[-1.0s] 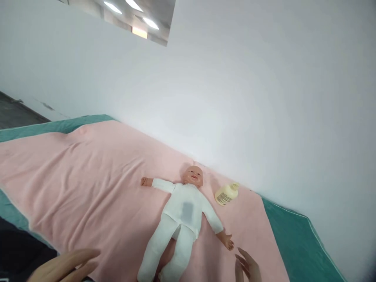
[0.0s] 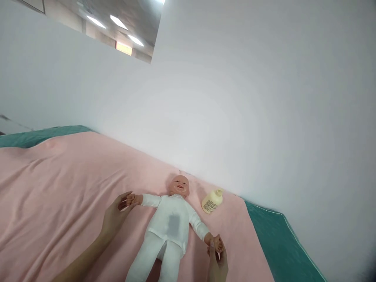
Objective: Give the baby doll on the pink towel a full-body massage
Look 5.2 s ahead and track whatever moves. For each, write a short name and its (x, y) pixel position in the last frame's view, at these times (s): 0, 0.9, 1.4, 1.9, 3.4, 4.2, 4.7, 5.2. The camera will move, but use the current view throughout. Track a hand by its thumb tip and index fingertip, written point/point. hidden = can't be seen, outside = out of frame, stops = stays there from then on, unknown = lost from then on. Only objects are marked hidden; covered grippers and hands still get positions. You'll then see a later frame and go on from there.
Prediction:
left hand: (135, 201)/(132, 192) (164, 227)/(170, 218) unknown
right hand: (214, 240)/(216, 236) (198, 235)/(200, 227) unknown

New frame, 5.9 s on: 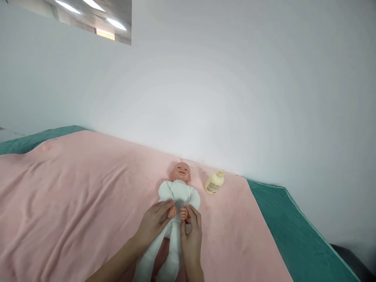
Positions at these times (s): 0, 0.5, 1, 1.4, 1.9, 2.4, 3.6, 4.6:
right hand: (186, 217)/(186, 205) (221, 223)/(216, 221) (216, 218)/(216, 214) (191, 213)/(192, 204) (199, 214)/(201, 208) (214, 227)/(215, 221) (213, 222)/(215, 217) (200, 174)/(197, 176)

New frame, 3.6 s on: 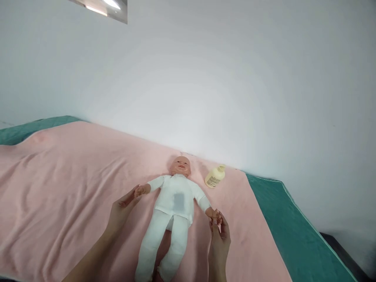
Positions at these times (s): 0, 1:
left hand: (142, 195)/(140, 186) (170, 159)/(168, 166)
right hand: (215, 215)/(217, 211) (202, 168)/(198, 170)

